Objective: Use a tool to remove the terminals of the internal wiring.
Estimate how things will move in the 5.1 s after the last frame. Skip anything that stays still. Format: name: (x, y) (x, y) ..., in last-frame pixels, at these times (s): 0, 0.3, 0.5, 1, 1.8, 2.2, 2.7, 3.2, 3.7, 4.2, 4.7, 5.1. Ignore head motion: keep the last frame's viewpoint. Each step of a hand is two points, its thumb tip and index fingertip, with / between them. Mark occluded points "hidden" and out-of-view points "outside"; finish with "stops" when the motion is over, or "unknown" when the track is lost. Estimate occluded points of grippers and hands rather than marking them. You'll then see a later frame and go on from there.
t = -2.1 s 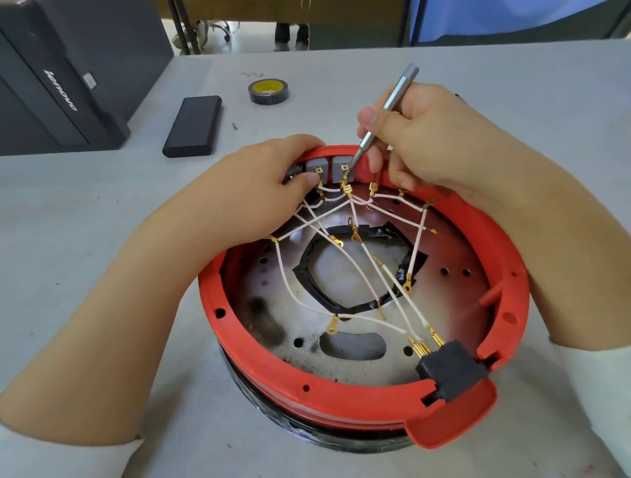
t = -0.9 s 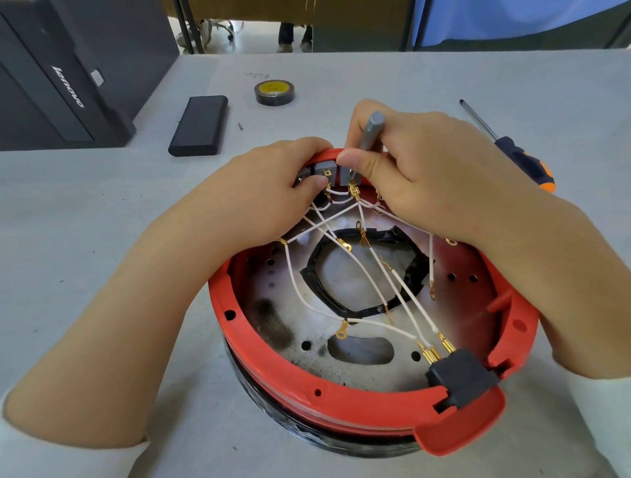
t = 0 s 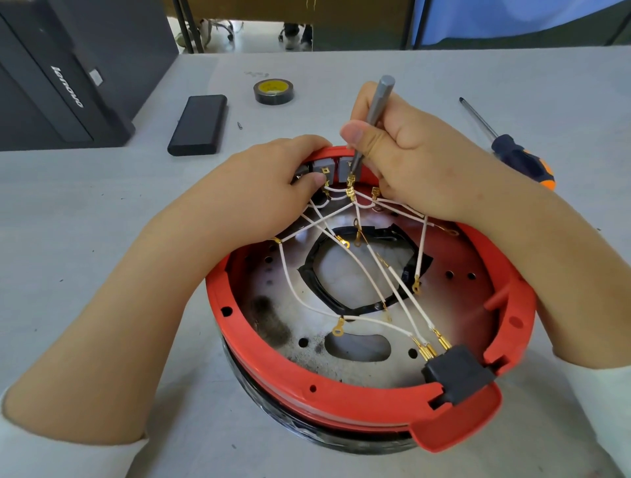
silver precision screwdriver: (371, 122) (376, 115) (373, 124) (387, 116) (391, 120) (396, 110) (392, 125) (371, 133) (378, 135) stops
left hand: (324, 166)/(336, 140) (324, 166)/(336, 142) (323, 166)/(335, 141) (323, 166)/(334, 140) (321, 168)/(333, 141) (321, 166)/(333, 139) (324, 140)/(306, 151) (313, 144)/(311, 165) (316, 148)/(314, 162) stops
right hand: (338, 125)/(353, 144) (344, 113)/(355, 135) (344, 121)/(356, 144) (365, 95)/(365, 127) (371, 102)/(367, 135) (380, 88)/(374, 120) (370, 108)/(365, 141) (345, 130)/(361, 143) (352, 128)/(364, 145) (346, 129)/(368, 145) (352, 127)/(372, 141) (351, 125)/(367, 143)

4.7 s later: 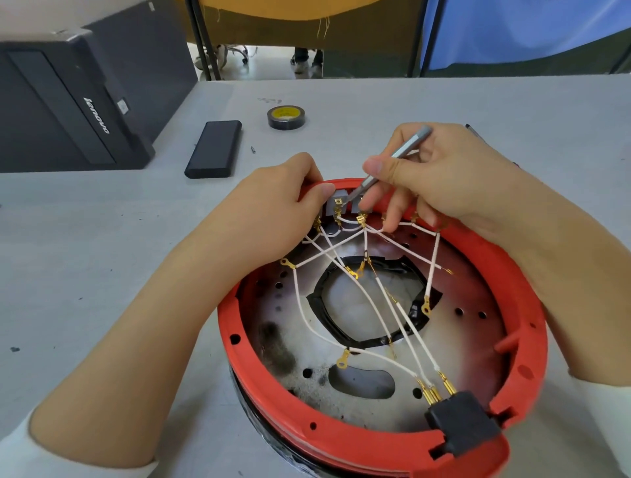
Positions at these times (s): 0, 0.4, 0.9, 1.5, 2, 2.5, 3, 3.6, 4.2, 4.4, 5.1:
silver precision screwdriver: (386, 167) (384, 163) (383, 163) (383, 162) (383, 163) (383, 161) (353, 182) (330, 171) (330, 155) (325, 161) (325, 162)
left hand: (329, 179)/(322, 190) (329, 179)/(322, 191) (330, 180)/(321, 191) (330, 179)/(321, 190) (330, 178)/(321, 190) (329, 177)/(322, 190) (323, 173)/(338, 180) (316, 172)/(324, 197) (316, 170)/(336, 174) (314, 169)/(330, 181) (316, 171)/(328, 190)
right hand: (362, 159)/(381, 172) (360, 158)/(376, 175) (359, 157)/(374, 175) (360, 153)/(376, 173) (359, 152)/(375, 170) (359, 154)/(372, 170) (327, 183)/(348, 184) (305, 166)/(320, 158) (308, 146)/(322, 161) (304, 156)/(316, 159) (302, 160)/(310, 158)

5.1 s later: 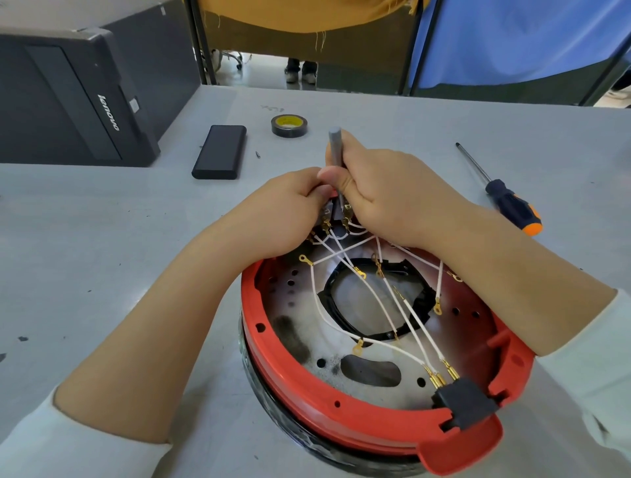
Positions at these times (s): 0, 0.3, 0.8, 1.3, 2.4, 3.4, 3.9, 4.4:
silver precision screwdriver: (338, 171) (338, 165) (335, 170) (336, 171) (330, 176) (334, 174) (324, 173) (332, 179)
left hand: (328, 178)/(336, 196) (326, 178)/(342, 186) (324, 177)/(330, 194) (324, 177)/(334, 194) (319, 181)/(332, 196) (325, 177)/(337, 200) (314, 187)/(335, 199) (318, 184)/(337, 201)
right hand: (319, 167)/(323, 166) (317, 158)/(329, 162) (314, 167)/(323, 164) (319, 167)/(327, 168) (314, 174)/(328, 176) (320, 170)/(328, 174) (309, 173)/(318, 182) (319, 173)/(325, 181)

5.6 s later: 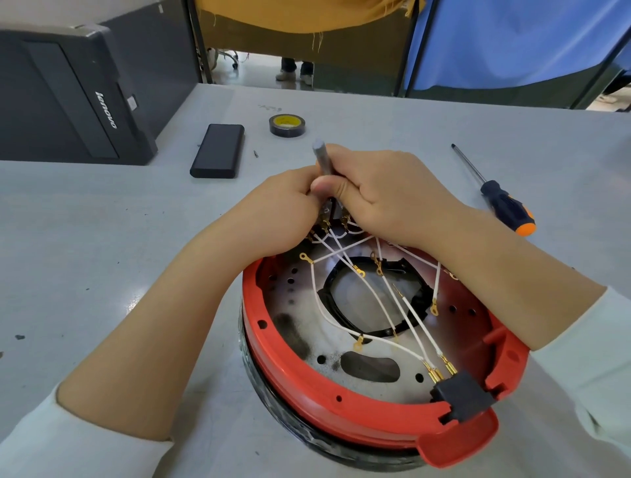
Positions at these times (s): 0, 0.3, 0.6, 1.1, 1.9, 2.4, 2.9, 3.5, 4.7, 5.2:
silver precision screwdriver: (328, 176) (335, 169) (339, 168) (333, 165) (388, 174) (387, 175) (389, 174) (394, 165) (382, 169) (381, 173)
left hand: (318, 185)/(333, 202) (323, 178)/(333, 193) (328, 178)/(335, 189) (326, 179)/(336, 189) (327, 181)/(346, 183) (327, 182)/(345, 184) stops
right hand: (316, 171)/(321, 177) (317, 161)/(323, 178) (322, 160)/(327, 174) (317, 154)/(321, 170) (371, 155)/(392, 166) (365, 169)/(384, 172) (371, 166)/(386, 172) (378, 150)/(395, 161) (364, 156)/(378, 161) (361, 166)/(375, 170)

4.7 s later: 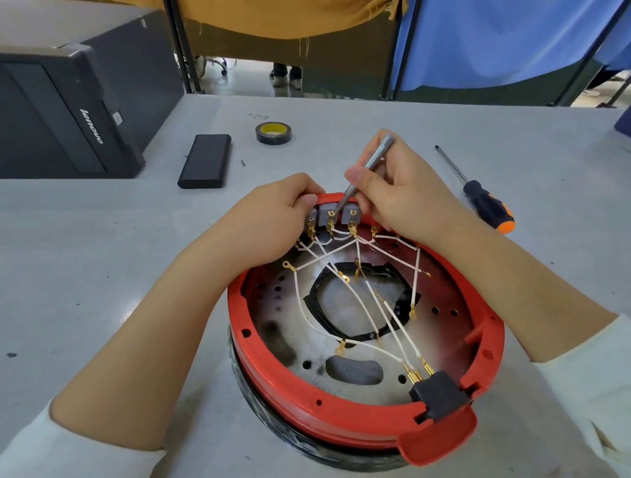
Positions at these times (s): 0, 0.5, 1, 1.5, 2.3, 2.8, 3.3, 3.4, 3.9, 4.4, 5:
silver precision screwdriver: (362, 175) (361, 180) (365, 175) (375, 168) (330, 193) (319, 193) (325, 174) (326, 173) (319, 190) (326, 173) (363, 176)
left hand: (311, 189)/(326, 195) (311, 189)/(324, 192) (311, 190)/(324, 197) (312, 188)/(327, 194) (310, 188)/(320, 208) (303, 190)/(316, 198) (313, 185)/(324, 191) (312, 186)/(326, 188) (305, 188)/(317, 201) (313, 188)/(324, 197) (313, 189)/(327, 193)
right hand: (344, 163)/(357, 168) (341, 174)/(354, 177) (346, 160)/(365, 173) (363, 147)/(379, 162) (309, 191)/(330, 180) (303, 189)/(315, 189) (305, 168)/(313, 186) (305, 163)/(318, 187) (306, 184)/(307, 191) (307, 161)/(323, 192) (344, 163)/(358, 171)

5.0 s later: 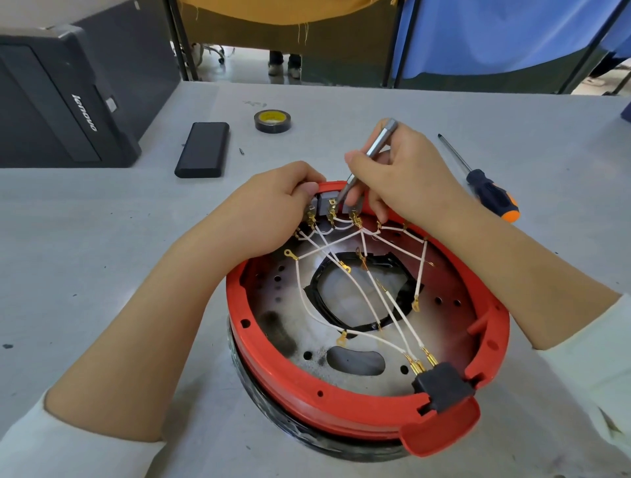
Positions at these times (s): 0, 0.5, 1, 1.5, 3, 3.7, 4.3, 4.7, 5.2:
silver precision screwdriver: (365, 164) (367, 166) (365, 165) (366, 161) (354, 169) (374, 149) (398, 170) (357, 189) (408, 142)
short white wire with brass terminals: (363, 242) (363, 242) (363, 242) (363, 242) (363, 242) (363, 242) (363, 242) (356, 282) (377, 188)
right hand: (346, 150)/(360, 158) (348, 153)/(363, 164) (343, 157)/(357, 163) (343, 147)/(360, 160) (334, 151)/(351, 175) (358, 125)/(370, 144) (363, 206)/(372, 200) (336, 230)/(347, 208) (352, 185)/(376, 191)

